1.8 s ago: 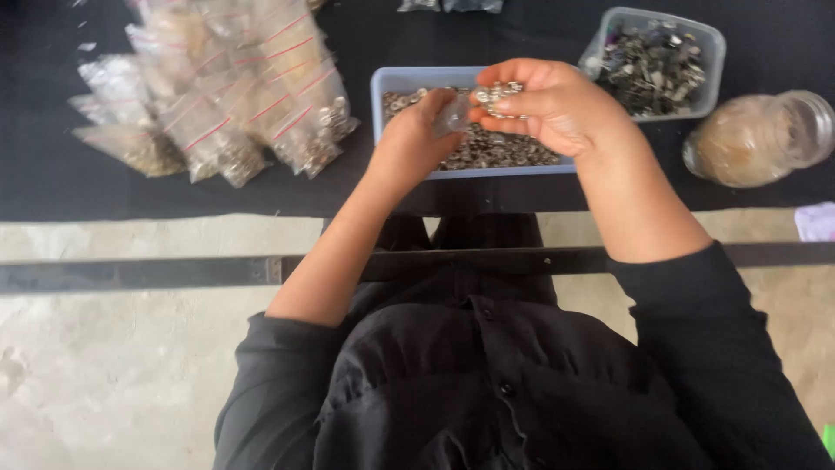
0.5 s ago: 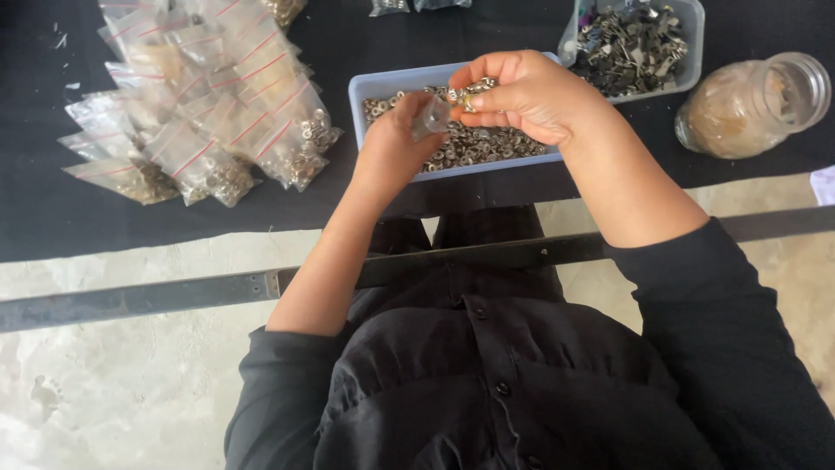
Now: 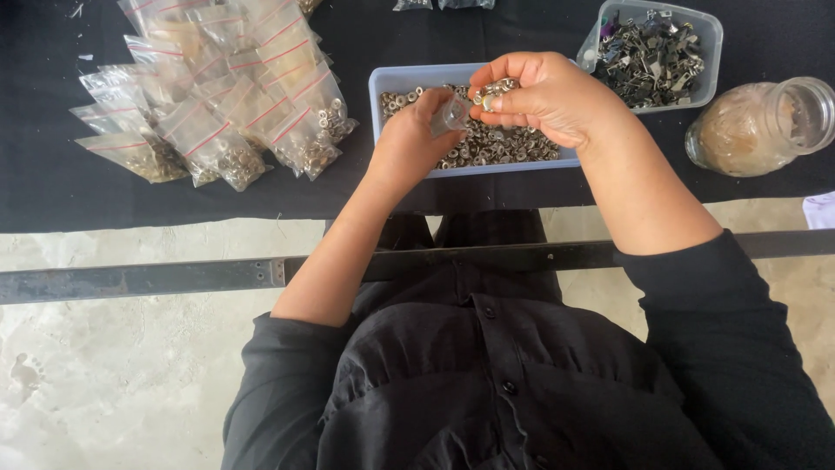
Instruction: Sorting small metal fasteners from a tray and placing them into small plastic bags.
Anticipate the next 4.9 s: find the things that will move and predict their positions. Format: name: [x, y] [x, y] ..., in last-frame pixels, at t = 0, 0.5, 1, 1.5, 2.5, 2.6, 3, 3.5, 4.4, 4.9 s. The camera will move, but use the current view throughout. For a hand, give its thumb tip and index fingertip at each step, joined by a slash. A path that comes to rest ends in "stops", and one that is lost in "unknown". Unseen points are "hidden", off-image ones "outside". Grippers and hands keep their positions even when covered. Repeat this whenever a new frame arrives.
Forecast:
handful of silver metal fasteners: [493, 93] [493, 89] [487, 94] [486, 94] [488, 98] [486, 97] [484, 94] [485, 96] [475, 101] hidden
right hand: [486, 104]/[473, 87] [484, 103]/[471, 85] [486, 107]/[467, 88] [477, 105]/[463, 86] [489, 113]/[459, 94] [484, 110]/[459, 95] [476, 108]/[457, 94] [486, 111]/[460, 94] [473, 107]/[448, 93] [460, 91]/[441, 68]

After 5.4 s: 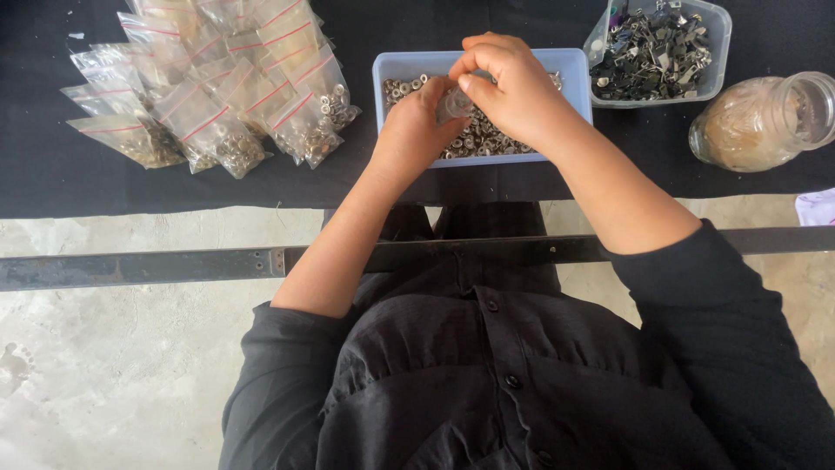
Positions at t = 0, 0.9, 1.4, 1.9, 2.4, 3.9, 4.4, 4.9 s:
small clear zip bag: [453, 106] [445, 107] [446, 109] [454, 105] [470, 100] outside outside outside
left hand: [464, 122]/[455, 89] [458, 120]/[452, 97] [459, 121]/[459, 92] [464, 125]/[462, 88] [479, 138]/[492, 81] outside outside outside
right hand: [468, 80]/[452, 79] [452, 87]/[464, 92] [455, 88]/[463, 94] [474, 94]/[485, 95] [484, 101]/[489, 102] [624, 208]/[634, 172] [626, 209]/[629, 176] [635, 165]/[636, 150]

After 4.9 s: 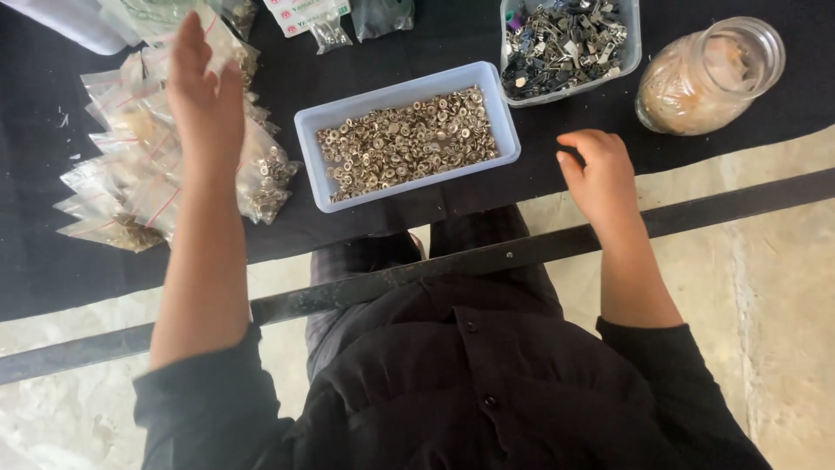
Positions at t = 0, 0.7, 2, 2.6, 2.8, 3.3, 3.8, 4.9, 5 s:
small clear zip bag: hidden hidden [435, 261] [452, 250] [433, 284] [426, 271] [444, 297] [381, 314] [377, 310]
left hand: [230, 65]/[187, 20] [343, 241]/[324, 214] [423, 245]/[430, 260] [443, 280]/[457, 268] [423, 285]/[439, 246] [435, 273]/[431, 257] [450, 305]/[446, 275] [398, 342]/[410, 296] [394, 334]/[403, 292]
right hand: [564, 154]/[562, 140] [720, 43]/[733, 56] [455, 286]/[451, 221] [468, 232]/[457, 231] [448, 259]/[449, 263] [449, 287]/[445, 275] [439, 324]/[441, 293] [390, 345]/[420, 333] [388, 339]/[394, 326]

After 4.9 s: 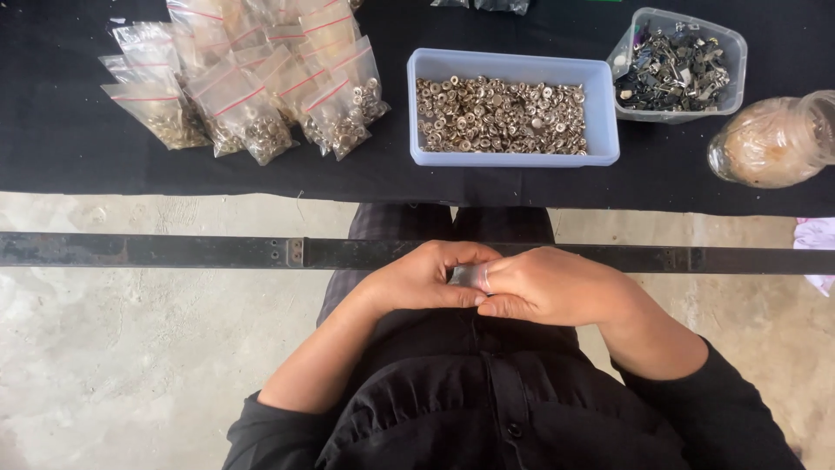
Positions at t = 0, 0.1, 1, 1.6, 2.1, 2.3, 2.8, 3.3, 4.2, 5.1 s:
small clear zip bag: [470, 277] [467, 271] [454, 254] [505, 68] [500, 83] [501, 89] [501, 94] stops
handful of silver metal fasteners: hidden hidden hidden [534, 116] [553, 106] [556, 100] [556, 78] [559, 70] stops
left hand: [489, 308]/[506, 264] [483, 299]/[498, 259] [457, 255]/[472, 225] [521, 93]/[505, 44] [523, 101]/[506, 56] [520, 106]/[502, 65] [513, 117]/[500, 76] [510, 113]/[498, 76] stops
right hand: [481, 309]/[499, 307] [483, 302]/[478, 293] [510, 144]/[517, 126] [532, 138]/[522, 119] [550, 96]/[552, 83] [554, 81]/[554, 76] [564, 78]/[558, 59] [563, 70]/[557, 52] [551, 70]/[536, 57] [551, 72]/[535, 58]

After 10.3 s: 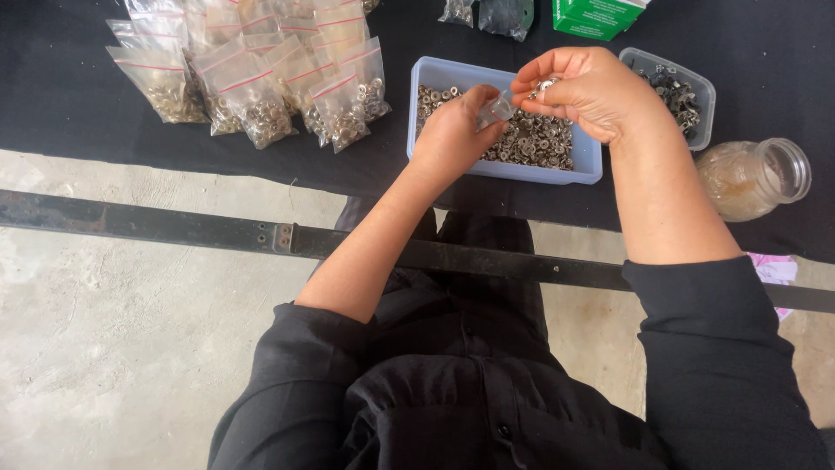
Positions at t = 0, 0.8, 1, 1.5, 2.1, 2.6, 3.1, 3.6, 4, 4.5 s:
small clear zip bag: [494, 110] [493, 110] [493, 109] [494, 109] [494, 109] [495, 109] [496, 108] [492, 109] [497, 96] [515, 187]
left hand: [501, 126]/[493, 95] [502, 126]/[493, 95] [503, 124]/[493, 96] [503, 125]/[493, 97] [502, 125]/[493, 96] [502, 125]/[493, 96] [502, 124]/[492, 97] [501, 123]/[492, 95] [490, 83]/[497, 70] [505, 143]/[540, 133]
right hand: [536, 99]/[519, 82] [530, 97]/[519, 81] [526, 94]/[520, 82] [524, 95]/[516, 84] [529, 104]/[514, 82] [523, 101]/[512, 82] [512, 90]/[508, 72] [529, 93]/[506, 58] [565, 130]/[552, 98] [554, 173]/[551, 149]

